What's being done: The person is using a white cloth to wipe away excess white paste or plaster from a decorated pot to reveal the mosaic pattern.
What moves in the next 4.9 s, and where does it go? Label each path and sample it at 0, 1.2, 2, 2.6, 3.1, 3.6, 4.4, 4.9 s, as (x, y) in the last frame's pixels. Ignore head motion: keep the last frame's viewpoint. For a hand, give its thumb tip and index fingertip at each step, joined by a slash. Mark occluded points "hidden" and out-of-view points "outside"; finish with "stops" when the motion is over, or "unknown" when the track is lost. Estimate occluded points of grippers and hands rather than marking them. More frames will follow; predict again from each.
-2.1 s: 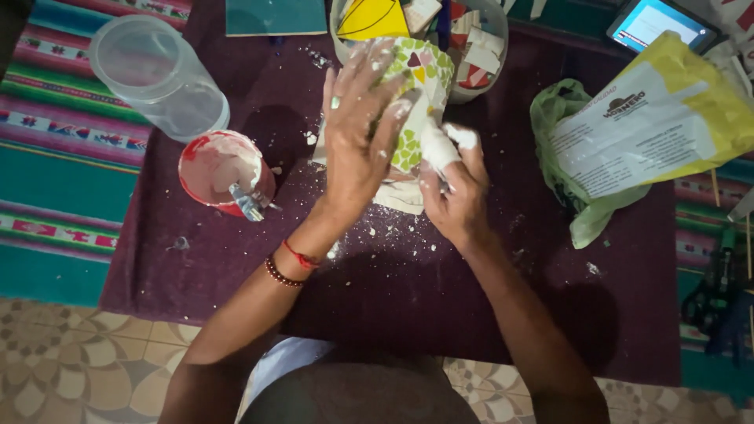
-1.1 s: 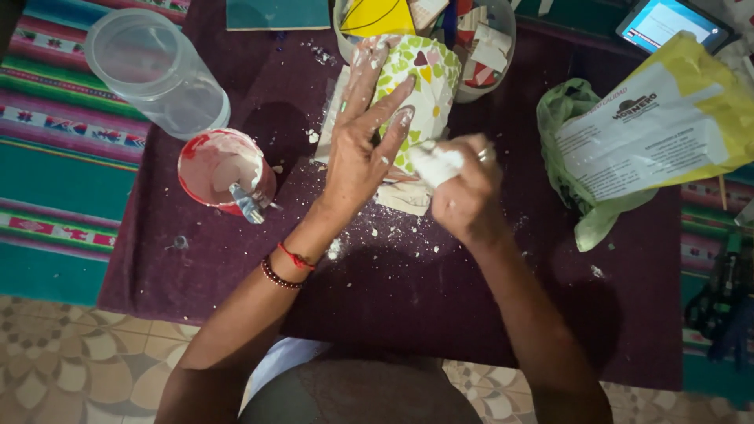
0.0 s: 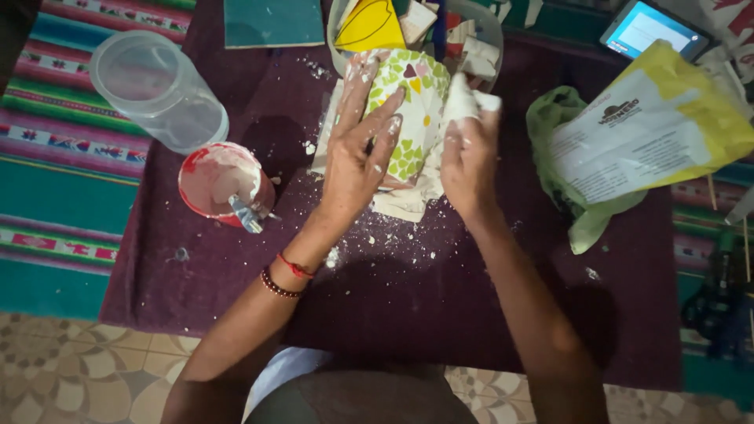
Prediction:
white wiping cloth: (463, 106) (449, 103) (443, 109) (442, 103) (439, 94) (444, 112) (449, 105) (441, 85)
left hand: (396, 117)/(404, 87) (397, 119)/(404, 89) (409, 134)/(402, 86) stops
right hand: (455, 127)/(460, 97) (451, 110)/(445, 95) (447, 119)/(447, 131) (439, 109)/(439, 102) (448, 112)/(438, 88) (448, 131)/(445, 126) (442, 120)/(438, 114) (442, 101)/(445, 101)

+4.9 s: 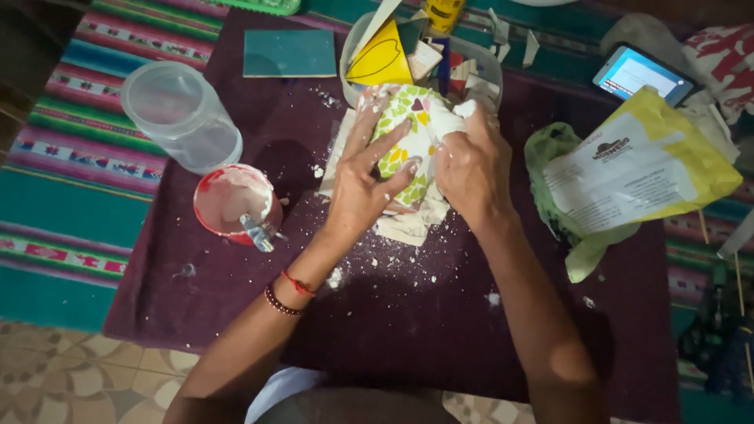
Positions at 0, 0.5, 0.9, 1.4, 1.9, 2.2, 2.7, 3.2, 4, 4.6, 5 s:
terracotta pot with green flower mosaic: (403, 145) (401, 146) (400, 145) (402, 145) (405, 148) (407, 147) (416, 149) (407, 156) (390, 159) stops
white wiping cloth: (447, 120) (450, 111) (455, 126) (453, 117) (470, 139) (461, 156) (460, 158) (447, 159) (442, 159) (439, 160) (448, 166)
left hand: (414, 164)/(412, 122) (414, 164)/(411, 122) (415, 162)/(410, 122) (415, 164)/(411, 122) (414, 166)/(412, 124) (413, 164)/(353, 91) (430, 190)/(369, 104) (417, 192)/(371, 114) (418, 224)/(406, 151) stops
right hand: (448, 135)/(450, 134) (456, 116)/(449, 119) (462, 135)/(463, 144) (452, 131)/(456, 139) (467, 140)/(471, 149) (449, 163)/(439, 167) (444, 173)/(448, 149) (433, 175)/(434, 159) (428, 168)/(429, 170) (438, 177)/(431, 155) (449, 183)/(439, 179)

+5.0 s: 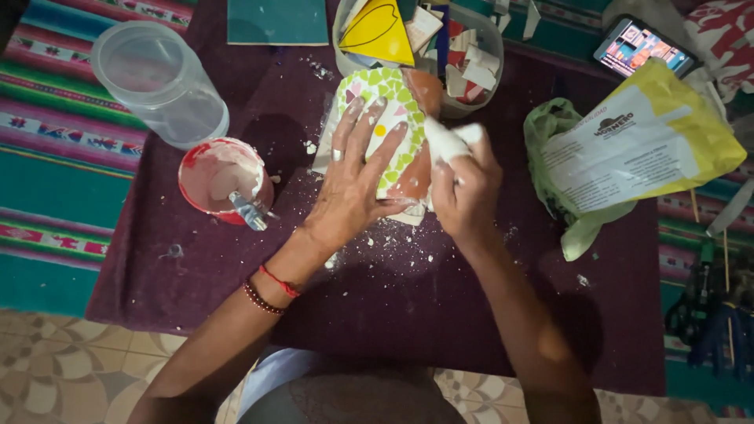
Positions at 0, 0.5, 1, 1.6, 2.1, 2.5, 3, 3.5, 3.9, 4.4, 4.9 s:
white wiping cloth: (448, 141) (444, 154) (440, 154) (428, 152) (419, 174) (405, 201) (417, 183) (406, 188) (421, 179) (402, 194) (430, 166)
left hand: (411, 200)/(404, 125) (414, 196)/(407, 123) (412, 198)/(407, 123) (413, 197)/(407, 123) (404, 195)/(384, 113) (412, 203)/(386, 121) stops
right hand: (448, 159)/(438, 155) (446, 167)/(447, 165) (443, 171)/(430, 159) (430, 169)/(418, 156) (413, 190)/(408, 177) (398, 204)/(403, 200) (415, 182)/(418, 180) (397, 189)/(412, 202) (396, 191)/(423, 187) (404, 190)/(407, 187) (422, 164)/(427, 166)

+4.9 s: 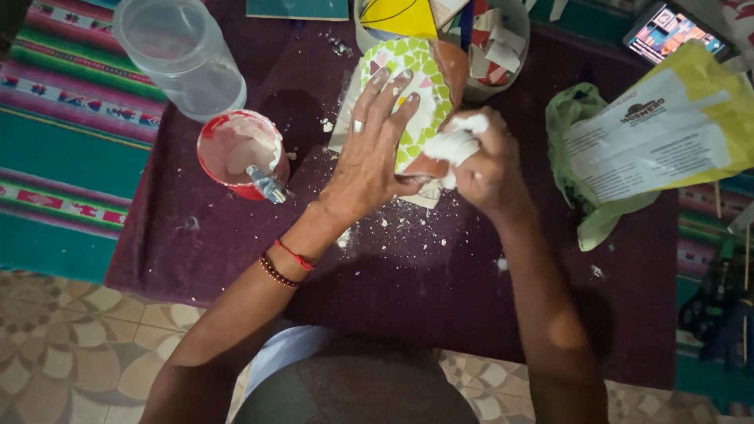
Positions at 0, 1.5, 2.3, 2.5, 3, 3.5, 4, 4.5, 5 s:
white wiping cloth: (454, 144) (475, 119) (470, 129) (454, 152) (457, 156) (474, 126) (472, 152) (445, 189) (423, 199)
left hand: (435, 181)/(414, 94) (436, 164)/(425, 87) (436, 164)/(427, 87) (436, 162)/(426, 87) (441, 178)/(418, 89) (439, 179)/(417, 88) (444, 183)/(418, 89) (439, 192)/(415, 91) (397, 136)/(417, 87)
right hand: (446, 141)/(450, 143) (473, 115)/(459, 112) (461, 130)/(454, 121) (439, 154)/(439, 145) (445, 158)/(449, 148) (468, 134)/(470, 118) (470, 160)/(472, 159) (425, 189)/(443, 179) (406, 210)/(409, 198)

